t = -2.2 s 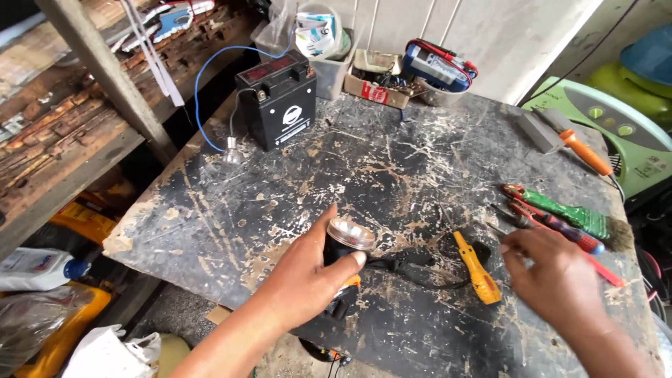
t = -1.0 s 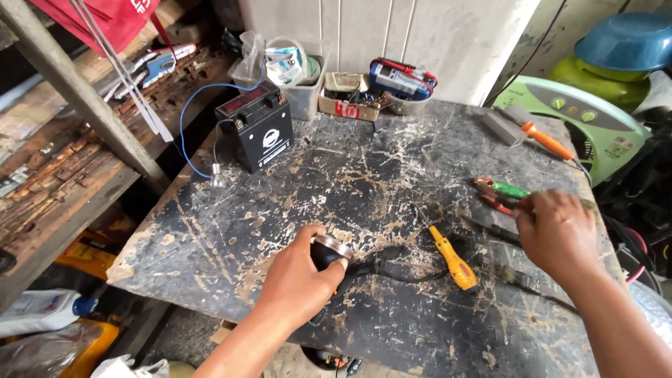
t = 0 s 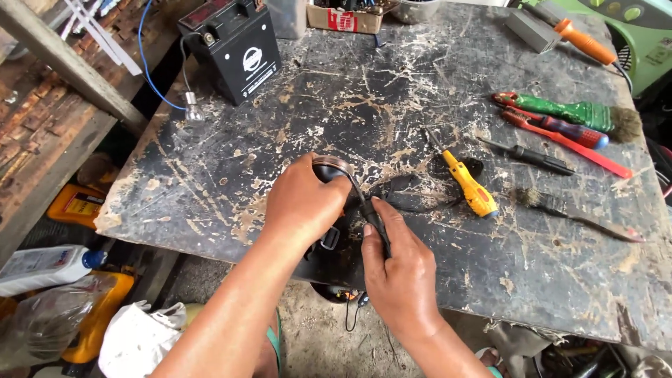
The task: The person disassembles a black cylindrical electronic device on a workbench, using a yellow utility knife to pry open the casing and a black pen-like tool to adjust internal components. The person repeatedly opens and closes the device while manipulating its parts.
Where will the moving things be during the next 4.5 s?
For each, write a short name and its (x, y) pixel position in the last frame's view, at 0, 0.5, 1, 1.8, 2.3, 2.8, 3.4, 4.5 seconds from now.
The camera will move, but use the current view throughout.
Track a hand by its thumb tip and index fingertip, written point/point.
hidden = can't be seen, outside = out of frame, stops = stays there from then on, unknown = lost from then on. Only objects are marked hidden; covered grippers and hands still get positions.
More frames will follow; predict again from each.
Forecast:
black cylindrical headlamp with silver rim: (330, 181) (335, 173) (336, 182) (330, 215) (334, 222) (336, 226) (346, 219) (360, 196)
black-handled prying knife: (373, 218) (374, 213) (386, 227) (379, 227) (363, 227) (388, 244) (382, 221) (397, 235)
left hand: (341, 181)/(337, 176) (345, 176)/(337, 186) (348, 190)/(331, 146) (323, 204)/(348, 191) (358, 233)/(342, 202) (349, 243)/(346, 212) (366, 238)/(349, 214) (367, 195)/(351, 171)
right hand: (369, 232)/(375, 202) (376, 221)/(378, 195) (384, 234)/(383, 206) (381, 234)/(369, 208) (368, 231)/(362, 204) (385, 242)/(376, 219) (381, 231)/(373, 207) (395, 245)/(395, 218)

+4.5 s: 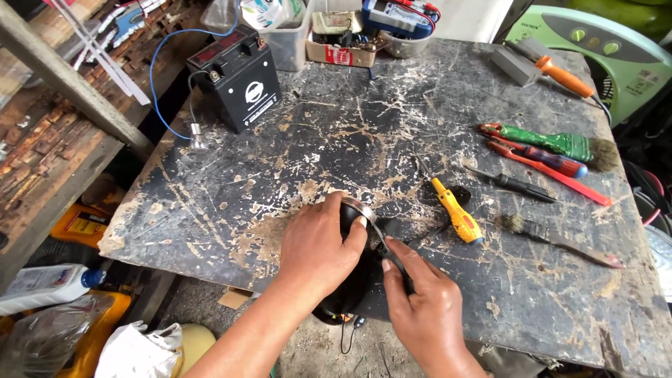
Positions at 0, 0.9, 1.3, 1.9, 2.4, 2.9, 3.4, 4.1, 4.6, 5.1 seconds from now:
black cylindrical headlamp with silver rim: (353, 220) (352, 221) (353, 221) (359, 227) (359, 225) (359, 226) (357, 229) (398, 246) (410, 244) (411, 248)
black-handled prying knife: (390, 257) (389, 250) (392, 257) (412, 246) (406, 242) (403, 240) hidden hidden hidden hidden
left hand: (360, 220)/(345, 196) (364, 223)/(345, 211) (364, 220)/(348, 212) (366, 233)/(350, 202) (360, 236)/(350, 213) (362, 238)/(350, 211) (362, 244)/(356, 194) (402, 271)/(372, 237) (416, 271)/(376, 233) (399, 285)/(385, 241)
right hand: (386, 268)/(386, 243) (386, 264)/(386, 238) (386, 266)/(388, 240) (405, 252)/(393, 232) (402, 250)/(389, 232) (403, 247)/(392, 232) (425, 219)/(423, 206) (408, 245)/(398, 220) (436, 212)/(400, 224) (428, 208)/(397, 228)

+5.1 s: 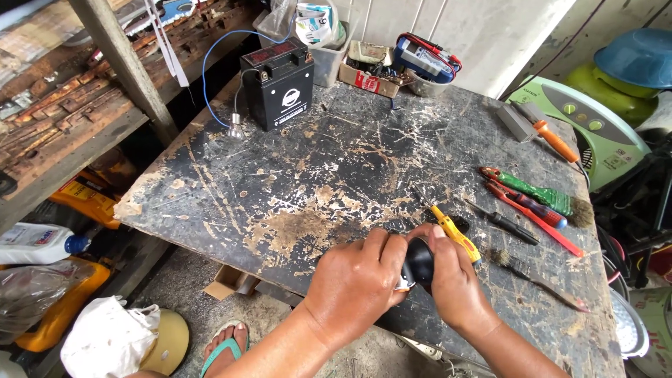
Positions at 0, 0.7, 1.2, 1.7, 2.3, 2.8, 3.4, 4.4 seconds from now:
black cylindrical headlamp with silver rim: (416, 262) (402, 262) (399, 264) (394, 268) (391, 257) (392, 259) (386, 254) (350, 232)
left hand: (398, 295)/(396, 251) (397, 281)/(381, 251) (397, 282)/(385, 255) (405, 297)/(404, 269) (402, 281)/(392, 262) (401, 278)/(388, 260) (398, 276)/(380, 251) (355, 247)/(339, 227)
right hand: (437, 229)/(404, 243) (426, 236)/(408, 254) (430, 240)/(411, 251) (425, 253)/(408, 253) (442, 231)/(396, 233) (438, 233)/(392, 237) (434, 235)/(395, 229) (521, 232)/(520, 222)

